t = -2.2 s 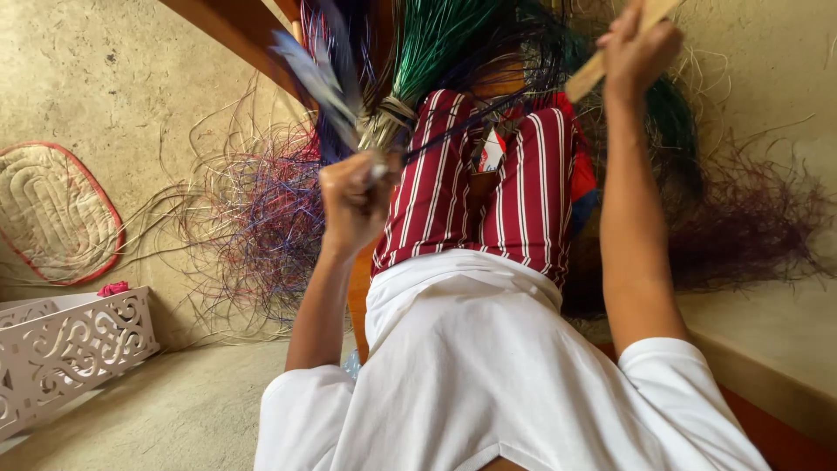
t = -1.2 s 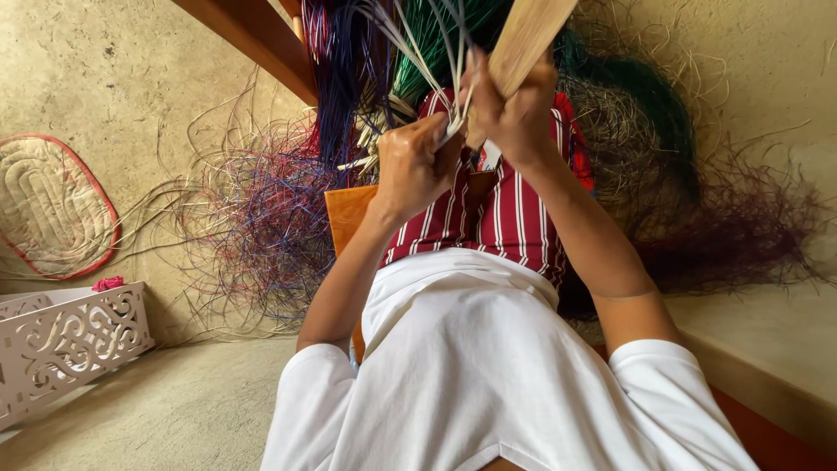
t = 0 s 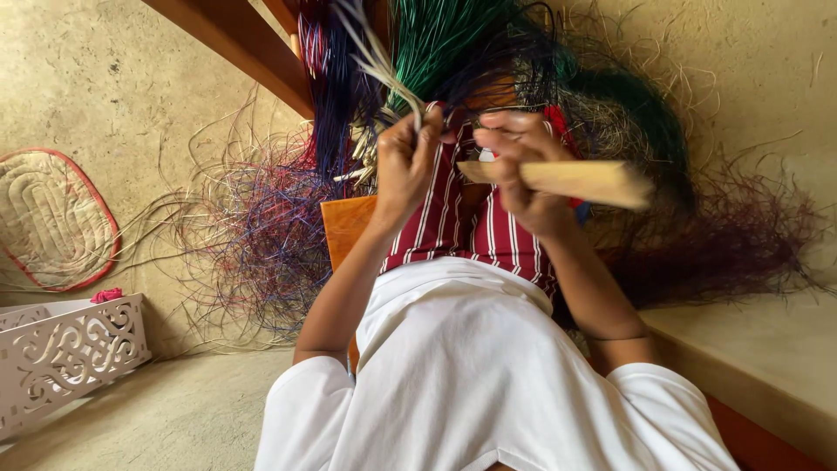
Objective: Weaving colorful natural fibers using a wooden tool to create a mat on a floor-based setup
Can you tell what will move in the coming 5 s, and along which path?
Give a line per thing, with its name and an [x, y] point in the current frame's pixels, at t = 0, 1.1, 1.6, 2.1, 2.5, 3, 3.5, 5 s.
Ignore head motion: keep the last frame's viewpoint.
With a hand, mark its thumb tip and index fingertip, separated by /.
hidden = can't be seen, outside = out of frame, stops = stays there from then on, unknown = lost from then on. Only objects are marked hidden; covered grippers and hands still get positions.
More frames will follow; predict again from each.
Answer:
flat wooden scraper stick: [556, 178] [650, 60] [722, 89] [557, 98] [535, 94] [615, 38] [631, 104] [724, 50]
small bunch of blue fibers with white ends: [418, 118] [419, 199] [426, 112] [470, 122] [473, 120] [407, 182] [401, 95] [396, 116]
left hand: [438, 113]/[453, 139] [416, 213]/[426, 204] [442, 115]/[431, 135] [463, 137]/[462, 129] [466, 130]/[464, 129] [418, 195]/[424, 183] [422, 94]/[435, 110] [403, 118]/[397, 135]
right hand: [499, 156]/[477, 138] [632, 38]/[664, 27] [722, 47]/[692, 40] [519, 87]/[489, 74] [486, 93]/[496, 71] outside [604, 67]/[579, 52] outside

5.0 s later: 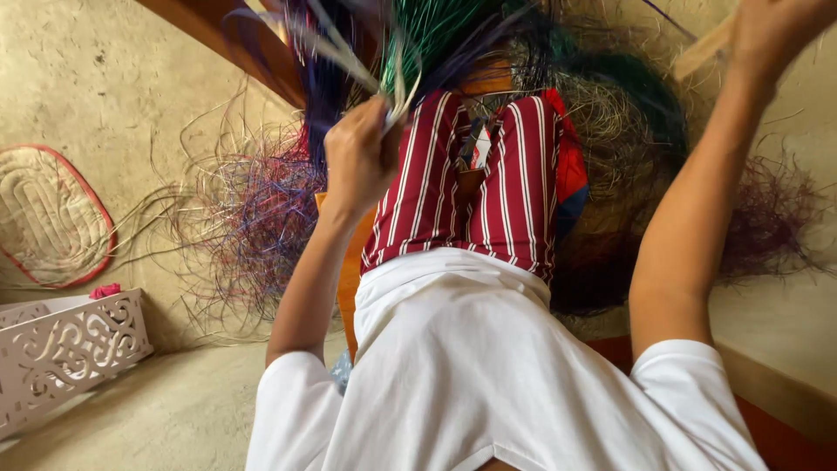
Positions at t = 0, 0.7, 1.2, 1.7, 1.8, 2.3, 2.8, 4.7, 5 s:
flat wooden scraper stick: [726, 37] [550, 87] [540, 65] [616, 59] [626, 58] [656, 47] [568, 44] [675, 47] [528, 133]
small bunch of blue fibers with white ends: [392, 113] [475, 124] [479, 125] [422, 153] [400, 146] [350, 127] [397, 106] [411, 89] [434, 110]
left hand: [400, 114]/[395, 131] [464, 121]/[463, 118] [477, 132]/[476, 142] [426, 154]/[443, 155] [394, 130]/[414, 127] [350, 136]/[365, 132] [442, 97]/[443, 54] [430, 86]/[443, 99] [459, 103]/[466, 125]
right hand: outside [507, 84]/[487, 57] [503, 49]/[499, 66] [619, 21]/[595, 51] [625, 23]/[598, 54] [659, 11]/[632, 36] [549, 35]/[541, 72] [648, 13]/[609, 10] [482, 109]/[479, 59]

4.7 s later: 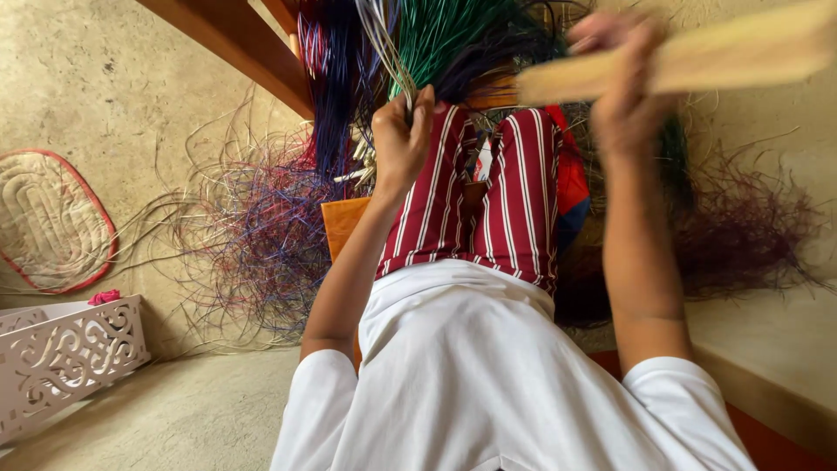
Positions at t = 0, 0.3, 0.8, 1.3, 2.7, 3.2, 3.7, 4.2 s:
flat wooden scraper stick: [667, 65] [524, 145] [608, 47] [642, 54] [543, 76] [646, 74] [519, 110] [590, 70]
small bunch of blue fibers with white ends: [411, 97] [433, 118] [432, 202] [425, 132] [472, 153] [406, 162] [463, 139] [433, 178]
left hand: [430, 95]/[442, 108] [457, 112]/[464, 134] [442, 205]/[453, 206] [438, 133]/[437, 142] [464, 156]/[461, 161] [410, 163]/[420, 167] [455, 153]/[443, 154] [441, 182]/[452, 181]
right hand: [641, 33]/[604, 28] [480, 119]/[478, 71] [607, 11]/[590, 15] [631, 27]/[620, 13] [518, 65]/[527, 73] [652, 22]/[659, 43] [477, 116]/[472, 114] [587, 39]/[573, 60]

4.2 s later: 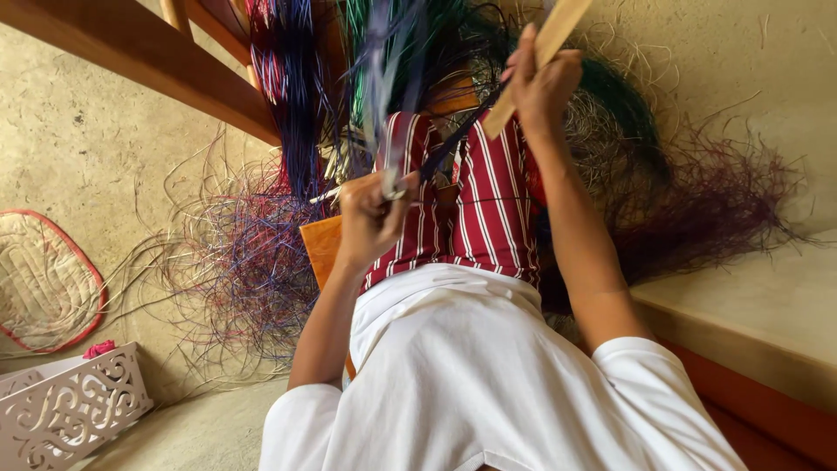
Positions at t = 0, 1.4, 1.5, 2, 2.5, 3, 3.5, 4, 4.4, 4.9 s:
flat wooden scraper stick: [536, 59] [494, 118] [527, 80] [596, 50] [494, 129] [478, 125] [568, 41] [450, 109] [450, 112] [528, 48]
small bunch of blue fibers with white ends: [399, 186] [428, 155] [432, 176] [364, 175] [427, 153] [436, 158] [396, 212] [342, 136] [434, 139] [376, 206]
left hand: [406, 189]/[416, 187] [439, 160]/[447, 156] [436, 178]/[445, 168] [379, 176]/[385, 186] [430, 152]/[418, 171] [433, 159]/[425, 175] [390, 216]/[403, 213] [366, 146]/[380, 124] [428, 154]/[426, 156] [380, 211]/[394, 219]
right hand: [527, 29]/[518, 51] [464, 99]/[470, 83] [495, 64]/[490, 63] [590, 4]/[600, 11] [458, 132]/[439, 128] [436, 134]/[442, 133] [556, 13]/[538, 40] [442, 105]/[442, 115] [429, 110]/[439, 124] [511, 21]/[516, 35]

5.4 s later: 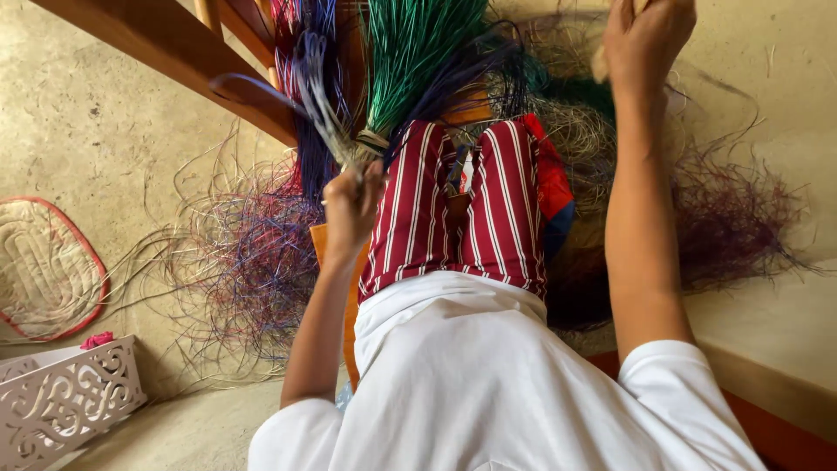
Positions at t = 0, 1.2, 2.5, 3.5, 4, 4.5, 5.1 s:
flat wooden scraper stick: [615, 33] [565, 62] [504, 91] [444, 97] [547, 65] [513, 87] [466, 120]
small bunch of blue fibers with white ends: [356, 164] [421, 197] [439, 167] [430, 123] [381, 210] [373, 156] [398, 142]
left hand: [379, 167]/[387, 179] [435, 203]/[446, 206] [436, 173]/[444, 163] [428, 146]/[424, 129] [392, 214]/[403, 213] [388, 154]/[405, 169] [417, 135]/[430, 152]
right hand: outside [552, 33]/[537, 48] [481, 76]/[471, 91] [434, 93]/[434, 106] [541, 27]/[552, 28] unknown

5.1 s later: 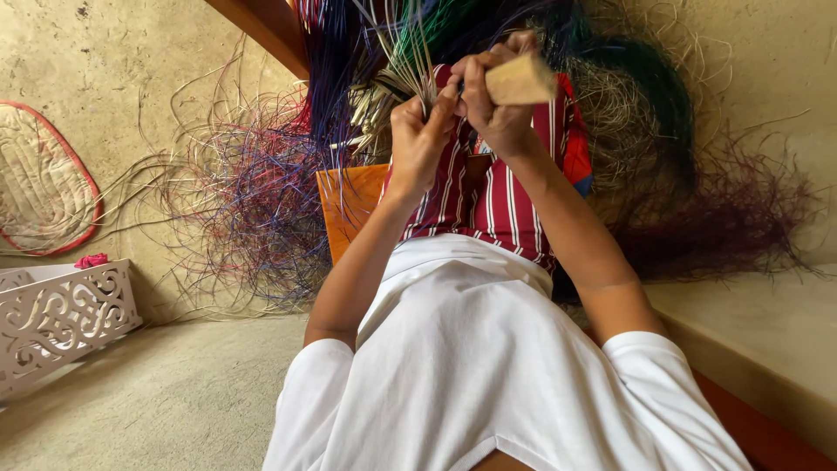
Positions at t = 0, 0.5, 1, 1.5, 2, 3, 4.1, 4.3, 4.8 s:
flat wooden scraper stick: [507, 84] [503, 79] [500, 74] [496, 69] [573, 22] [507, 142] [678, 13] [700, 54] [631, 102]
small bunch of blue fibers with white ends: [429, 99] [411, 192] [411, 89] [449, 102] [422, 161] [426, 115] [395, 112] [392, 103] [407, 100]
left hand: [452, 93]/[462, 115] [440, 190]/[427, 226] [434, 87]/[443, 111] [442, 110]/[445, 106] [431, 163]/[441, 166] [449, 111]/[461, 140] [423, 109]/[433, 116] [424, 99]/[435, 110] [435, 91]/[443, 113]

